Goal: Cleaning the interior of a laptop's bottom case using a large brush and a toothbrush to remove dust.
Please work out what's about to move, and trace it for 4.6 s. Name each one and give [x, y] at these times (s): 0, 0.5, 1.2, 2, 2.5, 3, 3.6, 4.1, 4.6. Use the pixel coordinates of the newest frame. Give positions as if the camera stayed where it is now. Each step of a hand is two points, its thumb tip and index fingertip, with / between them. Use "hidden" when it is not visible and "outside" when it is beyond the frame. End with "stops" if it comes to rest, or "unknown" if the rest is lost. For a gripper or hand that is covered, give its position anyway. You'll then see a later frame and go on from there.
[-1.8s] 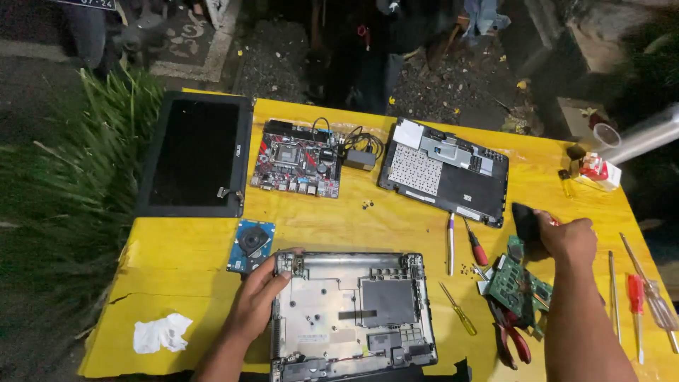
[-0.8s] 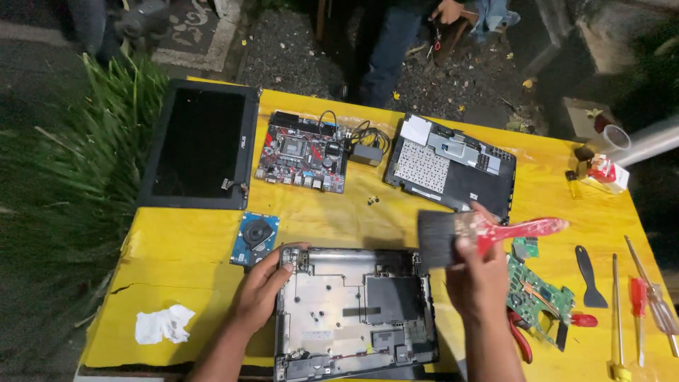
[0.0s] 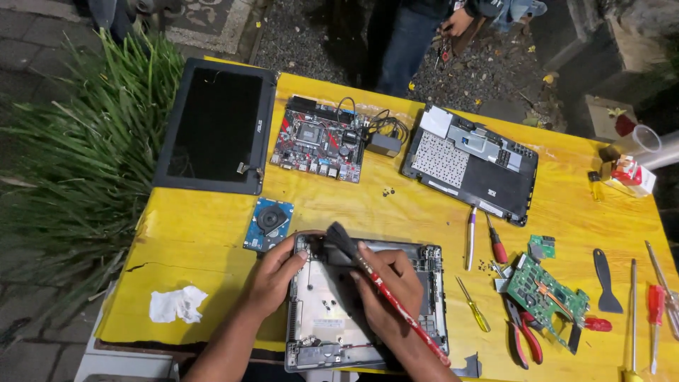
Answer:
large red-handled paintbrush: [377, 282] [382, 273] [365, 277] [362, 281] [392, 254] [390, 257] [373, 262] [370, 237] [359, 226]
right hand: [355, 268]/[366, 245] [366, 259]/[369, 234] [357, 269]/[361, 239] [358, 271]/[354, 247] [374, 260]/[373, 249] [369, 257]/[363, 263] [352, 260]/[351, 262] [338, 238]/[350, 228] [343, 227]/[341, 226]

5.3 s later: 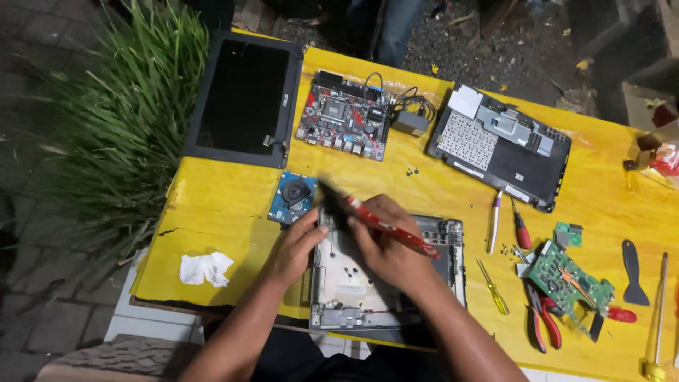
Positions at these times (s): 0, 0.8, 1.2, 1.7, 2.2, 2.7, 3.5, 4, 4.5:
large red-handled paintbrush: [368, 218] [365, 270] [334, 317] [358, 284] [391, 275] [457, 265] [483, 271] [485, 279] [474, 279]
laptop bottom case: [388, 272] [394, 272] [395, 265] [392, 265] [391, 262] [390, 262] [392, 258] [392, 252] [390, 250]
left hand: [331, 230]/[338, 205] [322, 220]/[345, 208] [319, 217]/[340, 201] [319, 217]/[338, 205] [318, 216]/[329, 204] [317, 216]/[327, 203] [318, 215]/[319, 199] [315, 215]/[317, 198] [314, 213]/[312, 199]
right hand: [350, 220]/[353, 224] [346, 273]/[354, 284] [335, 319]/[328, 300] [361, 288]/[352, 263] [376, 273]/[377, 280] [432, 260]/[431, 272] [470, 269]/[446, 285] [474, 271]/[455, 293] [458, 273]/[442, 265]

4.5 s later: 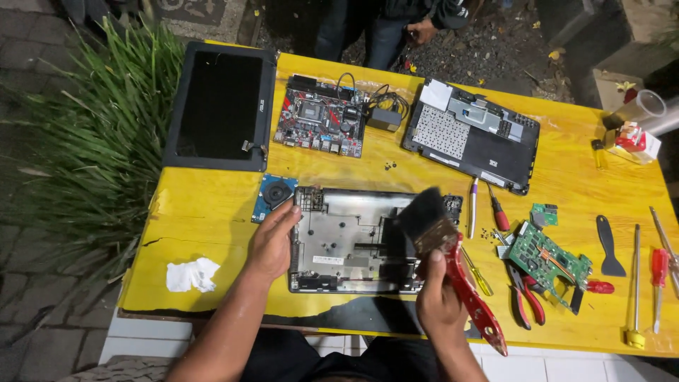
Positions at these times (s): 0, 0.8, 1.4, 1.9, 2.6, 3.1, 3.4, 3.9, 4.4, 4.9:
large red-handled paintbrush: [451, 260] [431, 258] [457, 254] [482, 250] [481, 254] [473, 263] [515, 243] [473, 235] [501, 228] [502, 229]
left hand: [296, 211]/[295, 199] [300, 214]/[295, 201] [304, 228]/[293, 199] [305, 228]/[290, 201] [303, 228]/[289, 201] [307, 228]/[306, 197] [305, 232]/[308, 197] [308, 232]/[312, 199] stops
right hand: [436, 256]/[421, 250] [417, 257]/[409, 266] [441, 248]/[433, 262] [469, 248]/[463, 255] [468, 252]/[458, 258] [460, 257]/[450, 261] [492, 236]/[478, 248] [453, 234]/[456, 245] [479, 221]/[474, 225] [488, 217]/[477, 227]

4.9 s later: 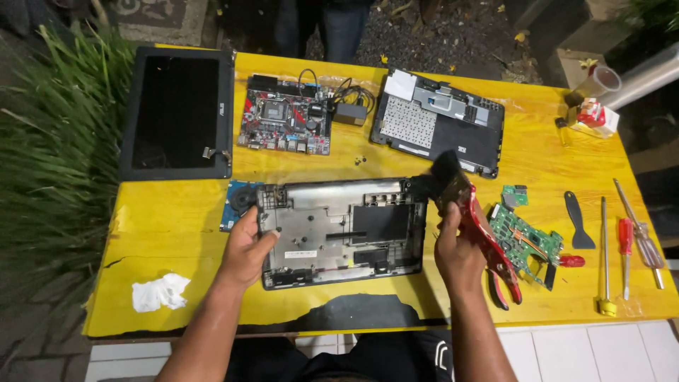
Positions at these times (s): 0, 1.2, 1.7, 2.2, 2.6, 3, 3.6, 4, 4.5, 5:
large red-handled paintbrush: [470, 214] [459, 245] [486, 257] [471, 263] [484, 250] [467, 249] [404, 261] [423, 241] [413, 246] [420, 235]
laptop bottom case: [343, 232] [340, 231] [340, 230] [339, 228] [337, 226] [333, 221] [332, 222] [330, 218] stops
left hand: [282, 235]/[279, 200] [276, 230]/[259, 201] [279, 230]/[273, 198] [279, 232]/[275, 201] [273, 227]/[267, 192] [267, 226]/[259, 191] [272, 228]/[269, 198] stops
right hand: [455, 204]/[446, 215] [444, 248]/[446, 254] [470, 254]/[462, 254] [453, 260]/[447, 264] [483, 253]/[449, 261] [461, 248]/[445, 253] [399, 266]/[392, 271] [411, 245]/[414, 235] [405, 250]/[408, 253] [418, 243]/[417, 221]

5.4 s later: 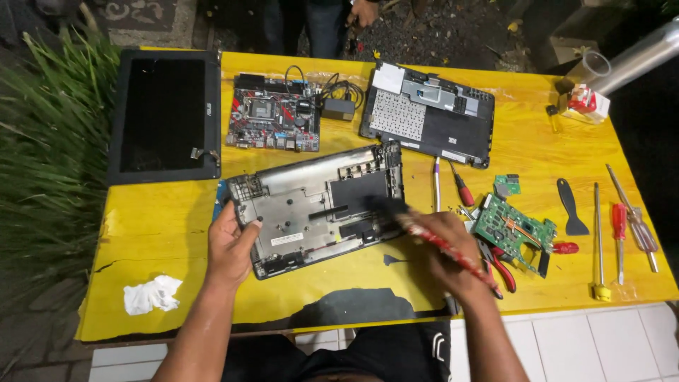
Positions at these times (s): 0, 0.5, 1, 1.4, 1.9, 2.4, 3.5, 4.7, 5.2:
large red-handled paintbrush: [420, 231] [397, 243] [450, 231] [431, 239] [397, 243] [449, 224] [535, 245] [565, 268] [428, 277]
laptop bottom case: [318, 208] [320, 208] [322, 209] [321, 209] [319, 209] [322, 212] [358, 232] [365, 222] [309, 210]
left hand: [262, 220]/[253, 188] [262, 220]/[251, 187] [262, 220]/[250, 187] [262, 221]/[249, 188] [262, 222]/[253, 189] [265, 225]/[249, 188] [224, 230]/[225, 197] [325, 318]/[327, 304] [339, 277]/[372, 270]
right hand: [418, 241]/[410, 223] [384, 239]/[383, 228] [438, 221]/[435, 228] [419, 234]/[426, 230] [389, 243]/[380, 225] [431, 216]/[428, 236] [538, 251]/[493, 226] [562, 281]/[508, 233] [408, 278]/[418, 300]

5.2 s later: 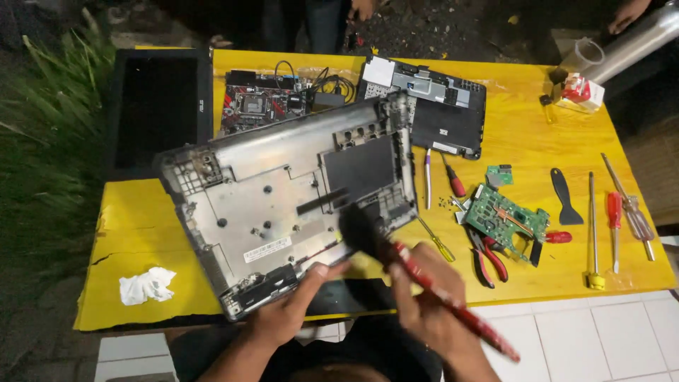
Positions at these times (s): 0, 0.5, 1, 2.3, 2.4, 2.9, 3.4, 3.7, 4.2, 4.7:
large red-handled paintbrush: [412, 265] [389, 272] [449, 229] [501, 242] [492, 244] [383, 229] [391, 227] [361, 234] [322, 273] [504, 230]
laptop bottom case: [296, 202] [285, 200] [275, 198] [285, 214] [290, 215] [311, 218] [325, 221] [340, 223] [341, 222] [328, 219]
left hand: [325, 267]/[359, 260] [313, 265]/[341, 256] [297, 266]/[322, 255] [293, 276]/[316, 270] [296, 279]/[316, 273] [315, 271]/[294, 298] [324, 272]/[325, 267] [333, 277]/[343, 268] [328, 271]/[346, 275] [315, 279]/[336, 279]
right hand: [392, 266]/[403, 288] [376, 272]/[389, 290] [430, 225]/[434, 228] [473, 234]/[473, 226] [473, 238]/[482, 226] [369, 235]/[376, 239] [376, 233]/[380, 229] [344, 233]/[353, 241] [329, 281]/[309, 260] [496, 223]/[491, 206]

